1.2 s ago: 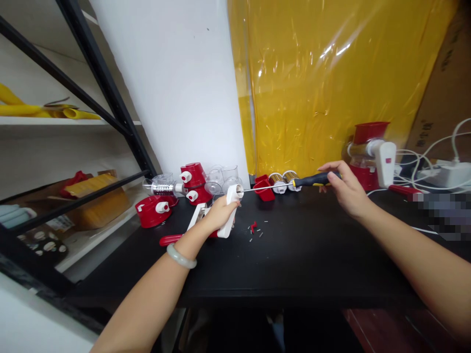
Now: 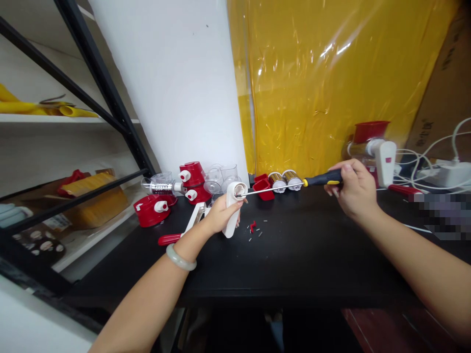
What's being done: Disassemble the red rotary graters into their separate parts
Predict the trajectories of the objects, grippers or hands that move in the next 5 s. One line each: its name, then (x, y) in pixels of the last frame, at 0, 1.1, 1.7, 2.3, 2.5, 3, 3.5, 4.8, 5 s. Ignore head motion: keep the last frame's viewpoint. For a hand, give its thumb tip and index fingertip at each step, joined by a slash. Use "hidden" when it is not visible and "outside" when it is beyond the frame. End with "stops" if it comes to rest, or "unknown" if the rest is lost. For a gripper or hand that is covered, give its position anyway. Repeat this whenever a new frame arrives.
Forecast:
black and yellow screwdriver: (309, 181) (309, 183) (308, 183) (307, 183) (308, 183) (305, 186) (303, 185) (302, 187) (299, 187)
white crank handle with red grip: (233, 207) (225, 198) (226, 197) (225, 196) (225, 196) (226, 200) (224, 198) (219, 194) (216, 194)
left hand: (245, 202)/(244, 202) (243, 199)/(236, 198) (242, 199)/(233, 197) (239, 198)/(228, 192) (239, 197)/(226, 189) (238, 197)/(224, 189) (230, 196)/(220, 187) (226, 197)/(216, 184) (225, 195)/(214, 184)
right hand: (343, 165)/(335, 173) (342, 165)/(334, 173) (341, 166)/(332, 174) (342, 165)/(333, 174) (341, 165)/(332, 174) (328, 167)/(323, 179) (325, 174)/(327, 171) (331, 178)/(326, 167) (331, 167)/(316, 177)

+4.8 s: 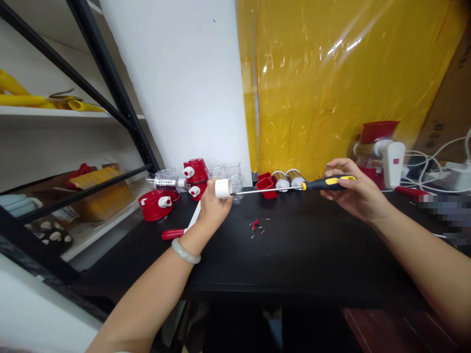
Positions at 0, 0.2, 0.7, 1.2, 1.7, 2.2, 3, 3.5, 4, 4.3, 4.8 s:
right hand: (337, 178)/(333, 166) (337, 166)/(321, 176) (331, 169)/(316, 182) (334, 165)/(314, 174) (329, 171)/(320, 171) (330, 174)/(329, 165) (338, 164)/(320, 177) (330, 169)/(321, 175) (329, 171)/(323, 174) (329, 169)/(321, 178) (336, 165)/(325, 176)

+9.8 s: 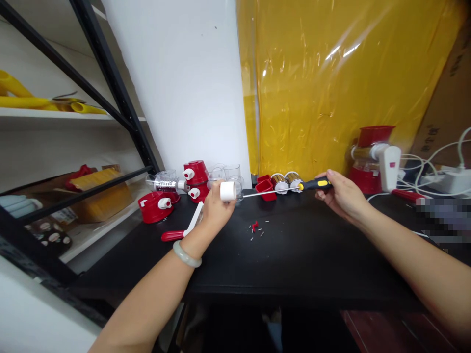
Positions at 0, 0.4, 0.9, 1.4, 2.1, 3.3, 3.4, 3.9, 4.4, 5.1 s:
black and yellow screwdriver: (305, 185) (303, 186) (316, 186) (311, 191) (301, 201) (308, 205) stops
white crank handle with red grip: hidden (232, 191) (237, 203) (239, 205) (241, 196) (257, 209) (257, 210) (258, 206) (241, 200) (229, 196)
right hand: (326, 170)/(319, 179) (325, 170)/(323, 181) (337, 169)/(335, 176) (329, 181)/(327, 184) (311, 206)/(310, 197) (259, 209)/(263, 215) (259, 208)/(264, 216) (259, 202)/(263, 208) (269, 194)/(272, 203) (270, 194)/(273, 203)

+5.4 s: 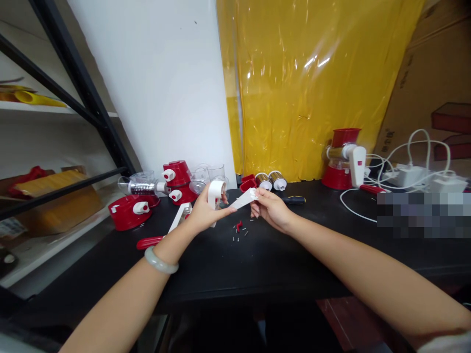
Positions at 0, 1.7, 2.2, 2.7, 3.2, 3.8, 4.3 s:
white crank handle with red grip: (216, 198) (190, 198) (192, 203) (193, 204) (195, 207) (196, 207) (198, 210)
flat white crank cover plate: (244, 199) (190, 226) stops
left hand: (235, 209)/(223, 194) (187, 211)/(191, 204) (184, 219)/(187, 211) (183, 222)/(186, 219) (202, 222)/(191, 214) (204, 218)/(191, 215) (201, 222)/(193, 209)
right hand: (253, 194)/(256, 201) (241, 208)/(243, 210) (242, 210)/(244, 211) stops

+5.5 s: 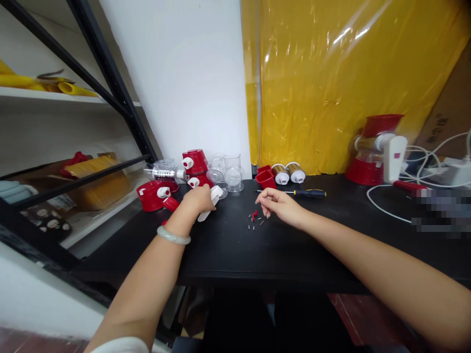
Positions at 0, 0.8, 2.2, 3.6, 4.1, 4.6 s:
white crank handle with red grip: (211, 201) (229, 181) (244, 214) (246, 206) (248, 198) (253, 201)
left hand: (215, 210)/(209, 195) (232, 187)/(237, 183) (255, 198)/(260, 200) (254, 218)/(251, 212) (249, 208)/(247, 202) (252, 215)/(254, 207)
right hand: (257, 201)/(260, 204) (257, 197)/(258, 199) (255, 208)/(257, 207) (257, 206)/(256, 205) (262, 210)/(263, 210) (261, 204)/(260, 187)

